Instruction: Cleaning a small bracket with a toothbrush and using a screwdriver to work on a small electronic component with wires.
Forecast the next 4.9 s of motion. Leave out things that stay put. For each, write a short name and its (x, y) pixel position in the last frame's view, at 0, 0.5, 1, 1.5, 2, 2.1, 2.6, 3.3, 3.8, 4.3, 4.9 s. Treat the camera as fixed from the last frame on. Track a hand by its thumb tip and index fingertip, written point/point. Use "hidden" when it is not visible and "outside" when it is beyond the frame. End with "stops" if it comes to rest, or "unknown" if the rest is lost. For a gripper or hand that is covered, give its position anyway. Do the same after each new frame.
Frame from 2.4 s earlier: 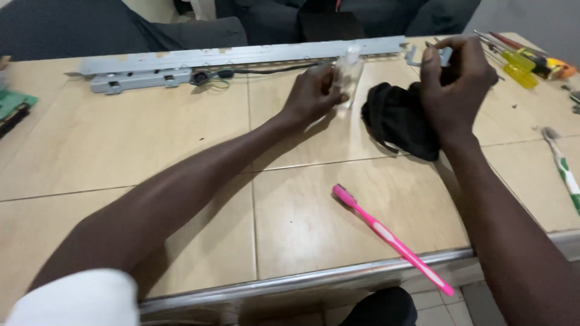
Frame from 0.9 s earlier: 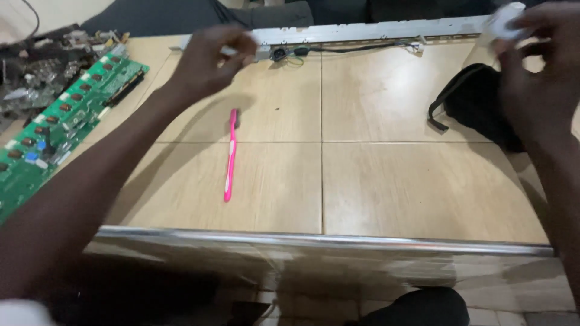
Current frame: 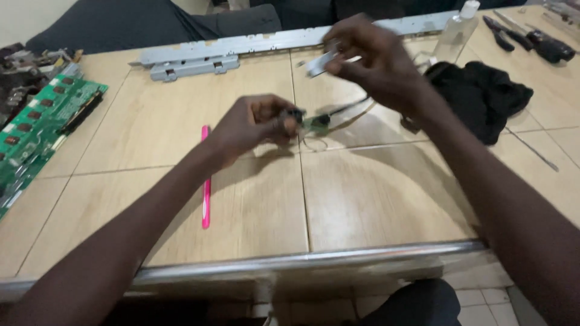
small metal bracket: (320, 63) (289, 109) (273, 113) (267, 112) (277, 117) (278, 117) (280, 116) (278, 118) (280, 120) (266, 111) (260, 110)
black power socket with wires: (295, 118) (307, 144) (303, 147) (303, 139) (299, 116) (300, 120) (300, 123) (300, 127) (300, 123) (302, 118) (303, 111)
left hand: (295, 124)/(300, 114) (281, 120)/(270, 112) (264, 110)/(275, 96) (265, 110)/(274, 96) (275, 119)/(285, 105) (278, 126)/(288, 102) (278, 139)/(289, 97) (289, 151)/(284, 101) (287, 140)/(279, 110) (285, 137)/(272, 101) (279, 133)/(266, 102)
right hand: (325, 66)/(326, 44) (308, 116)/(297, 99) (305, 124)/(295, 106) (312, 146)/(301, 133) (306, 118)/(304, 114) (308, 124)/(306, 121) (308, 130)/(303, 120) (310, 134)/(302, 121) (311, 127)/(296, 115) (308, 124)/(298, 112) (308, 118)/(301, 107)

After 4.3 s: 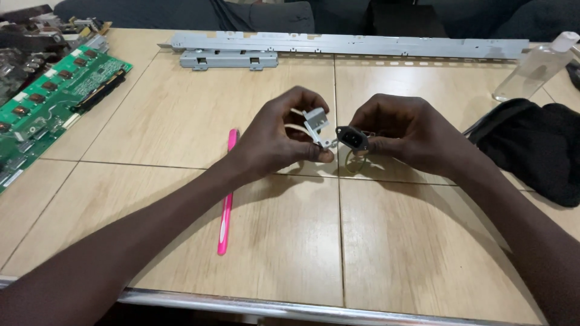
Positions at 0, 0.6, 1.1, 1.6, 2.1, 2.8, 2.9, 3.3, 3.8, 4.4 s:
small metal bracket: (315, 126) (310, 124) (312, 129) (327, 140) (309, 114) (319, 129) (321, 131) (320, 139) stops
black power socket with wires: (352, 138) (354, 131) (354, 129) (356, 125) (361, 107) (341, 122) (339, 127) (334, 136) (348, 121) (336, 136)
left hand: (333, 161)/(323, 114) (326, 153)/(318, 116) (329, 154)/(319, 122) (328, 158)/(326, 119) (304, 96)/(294, 102) (350, 163)/(327, 116) (352, 166)/(329, 121) (355, 170)/(325, 121) (360, 169)/(326, 122) (359, 174)/(321, 121)
right hand: (359, 147)/(350, 132) (360, 141)/(354, 127) (358, 140)/(354, 123) (364, 133)/(354, 115) (365, 123)/(353, 107) (344, 141)/(349, 125) (345, 145)/(349, 129) (348, 154)/(326, 115) (358, 121)/(354, 103) (346, 138)/(345, 138)

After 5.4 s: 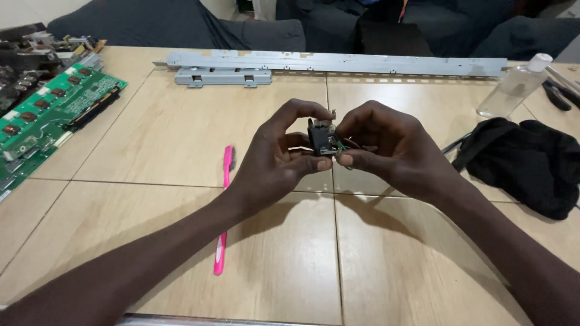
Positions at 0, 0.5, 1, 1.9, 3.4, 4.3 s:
small metal bracket: (330, 136) (330, 143) (332, 144) (330, 141) (322, 140) (315, 141)
black power socket with wires: (320, 138) (320, 142) (322, 142) (332, 151) (334, 151) (329, 150)
left hand: (334, 164)/(329, 123) (332, 165)/(317, 126) (328, 159)/(320, 127) (336, 172)/(327, 137) (329, 154)/(332, 136) (328, 156)/(323, 139)
right hand: (342, 163)/(340, 136) (344, 167)/(349, 144) (348, 163)/(350, 147) (340, 171)/(328, 137) (340, 148)/(335, 134) (334, 153)/(337, 142)

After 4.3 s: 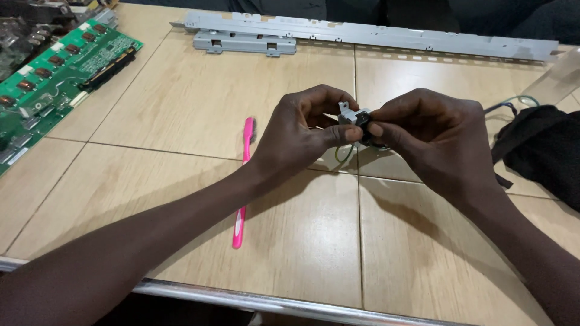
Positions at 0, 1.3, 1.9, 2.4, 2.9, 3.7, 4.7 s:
small metal bracket: (349, 116) (349, 120) (353, 119) (354, 119) (352, 120) (361, 127) (363, 131)
black power socket with wires: (364, 127) (365, 130) (366, 129) (366, 129) (365, 130) (368, 140) (369, 143)
left hand: (364, 133)/(358, 113) (359, 134)/(367, 111) (369, 133)/(374, 110) (369, 134)/(374, 111) (366, 131)/(372, 115) (363, 156)/(374, 133) (360, 165)/(374, 141)
right hand: (369, 130)/(373, 118) (370, 131)/(376, 119) (369, 130)/(374, 120) (370, 130)/(374, 119) (367, 131)/(371, 123) (436, 127)/(445, 122) outside

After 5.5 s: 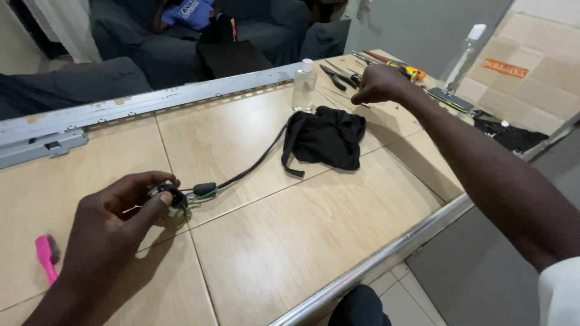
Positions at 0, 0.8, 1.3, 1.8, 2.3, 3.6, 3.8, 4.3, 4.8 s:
small metal bracket: (161, 191) (174, 190) (173, 185) (170, 187) (171, 187) (170, 186) (172, 186) (169, 186) (174, 188)
black power socket with wires: (175, 197) (185, 198) (186, 193) (183, 195) stops
yellow-handled screwdriver: (392, 81) (392, 81) (387, 79) (409, 61) (350, 179) (331, 179) stops
left hand: (173, 200)/(179, 188) (182, 201)/(186, 189) (182, 195)/(189, 185) (178, 198)/(185, 183) (180, 197)/(185, 181) (179, 196)/(184, 184) (180, 195)/(185, 184) (181, 198)/(187, 185) (186, 210)/(188, 191)
right hand: (357, 100)/(375, 93) (404, 71)/(407, 69) (400, 87)/(402, 83) (416, 68)/(416, 72) (376, 198)/(374, 187) (364, 197)/(359, 176) (365, 194)/(359, 176) (389, 170)/(386, 154) (447, 111)/(445, 109)

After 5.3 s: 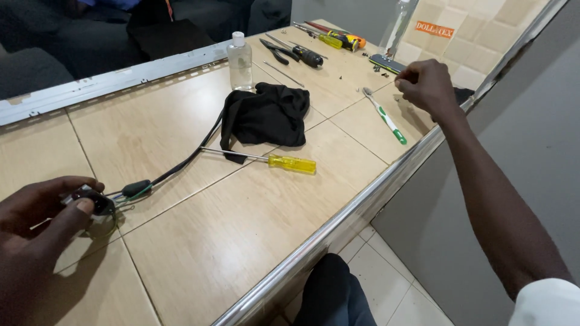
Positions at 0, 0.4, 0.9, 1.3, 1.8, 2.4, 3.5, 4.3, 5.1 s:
small metal bracket: (80, 195) (76, 195) (63, 194) (57, 198) (62, 201) (69, 202) (56, 204) (78, 195) (78, 201)
black power socket with wires: (98, 203) (95, 203) (84, 194) (76, 198) (85, 199) (91, 200) (83, 202) (93, 196) (97, 201)
yellow-handled screwdriver: (273, 161) (273, 161) (273, 161) (273, 161) (273, 161) (273, 161) (273, 161) (273, 161) (219, 214)
left hand: (104, 216)/(100, 203) (104, 213)/(99, 200) (79, 197)/(87, 177) (77, 200)/(80, 179) (84, 199)/(87, 183) (89, 202)/(90, 182) (76, 201)/(94, 186) (83, 196)/(99, 185) (92, 205)/(103, 183)
right hand: (397, 83)/(395, 84) (399, 96)/(400, 92) (300, 115)/(300, 110) (63, 188)/(71, 182) (80, 188)/(80, 184) (83, 189)/(85, 183) (67, 191)/(76, 188) (174, 121)/(186, 123) (233, 219)/(215, 189)

